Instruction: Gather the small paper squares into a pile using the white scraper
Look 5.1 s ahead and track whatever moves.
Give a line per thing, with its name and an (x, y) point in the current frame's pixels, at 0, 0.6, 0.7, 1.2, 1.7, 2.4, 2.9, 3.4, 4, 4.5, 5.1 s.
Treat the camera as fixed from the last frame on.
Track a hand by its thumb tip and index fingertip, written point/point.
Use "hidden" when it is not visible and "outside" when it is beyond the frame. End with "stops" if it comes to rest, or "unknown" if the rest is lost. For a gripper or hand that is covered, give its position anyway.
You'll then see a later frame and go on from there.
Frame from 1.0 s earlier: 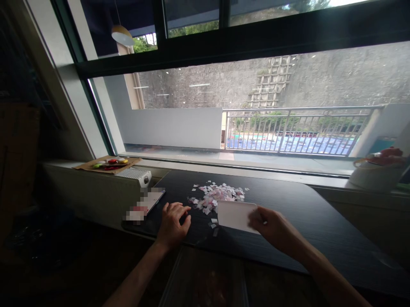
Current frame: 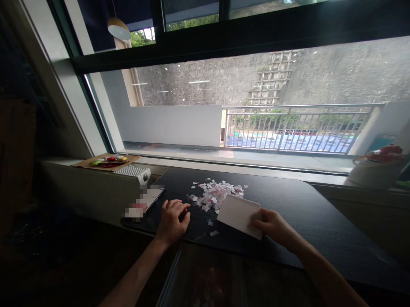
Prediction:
white plastic scraper: (240, 216) (230, 228) (228, 230) (233, 212) (226, 226) (229, 229) (226, 229) (237, 207) (244, 210) (244, 209) (255, 215)
right hand: (251, 220)/(250, 219) (242, 235)/(239, 230) (241, 236)/(237, 231) (244, 219)/(244, 218) (238, 231)/(234, 226) (241, 236)/(237, 231) (238, 235)/(234, 231) (251, 213)/(251, 215) (257, 215)/(255, 218) (259, 217)/(259, 220) (267, 221)/(270, 226)

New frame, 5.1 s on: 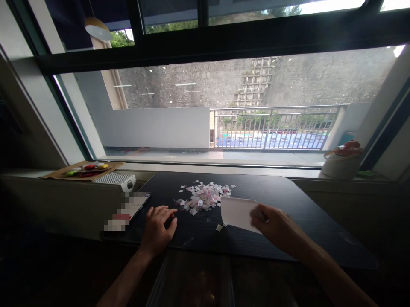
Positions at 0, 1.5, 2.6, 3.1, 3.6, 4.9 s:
white plastic scraper: (240, 214) (259, 235) hidden hidden (222, 211) (220, 214)
right hand: (252, 219)/(254, 224) (279, 241)/(270, 237) unknown

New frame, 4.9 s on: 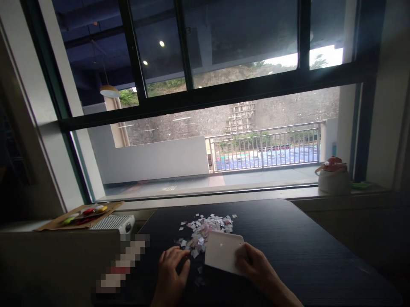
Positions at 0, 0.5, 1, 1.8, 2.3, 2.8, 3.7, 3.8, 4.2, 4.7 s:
white plastic scraper: (224, 252) (221, 268) (223, 269) (215, 262) (214, 269) (233, 236) (229, 243) (229, 243) (228, 249) (213, 258)
left hand: (187, 259)/(189, 254) (187, 259)/(189, 254) (187, 260)/(189, 254) (185, 257)/(188, 252) (184, 257)/(187, 252) (192, 262)/(197, 250) (196, 258)/(196, 260) (194, 253)/(194, 257) (186, 256)/(191, 253) (175, 261)/(181, 255)
right hand: (238, 258)/(240, 262) (237, 268)/(234, 270) (239, 271)/(236, 271) (230, 265)/(232, 270) (230, 271)/(231, 275) (241, 242)/(239, 243) (240, 249)/(235, 251) (240, 248)/(236, 250) (240, 253)/(235, 254) (227, 263)/(221, 263)

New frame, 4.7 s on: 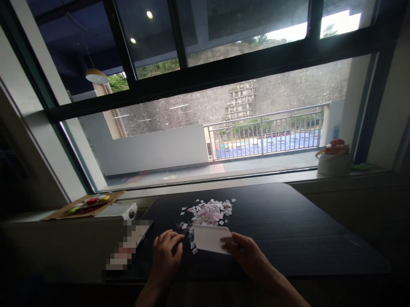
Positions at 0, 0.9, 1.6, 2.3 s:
white plastic scraper: (213, 239) (245, 226) (264, 240) (232, 223)
right hand: (226, 242)/(221, 243) (258, 231)/(257, 235) (275, 239)/(273, 239) (241, 226)/(241, 228)

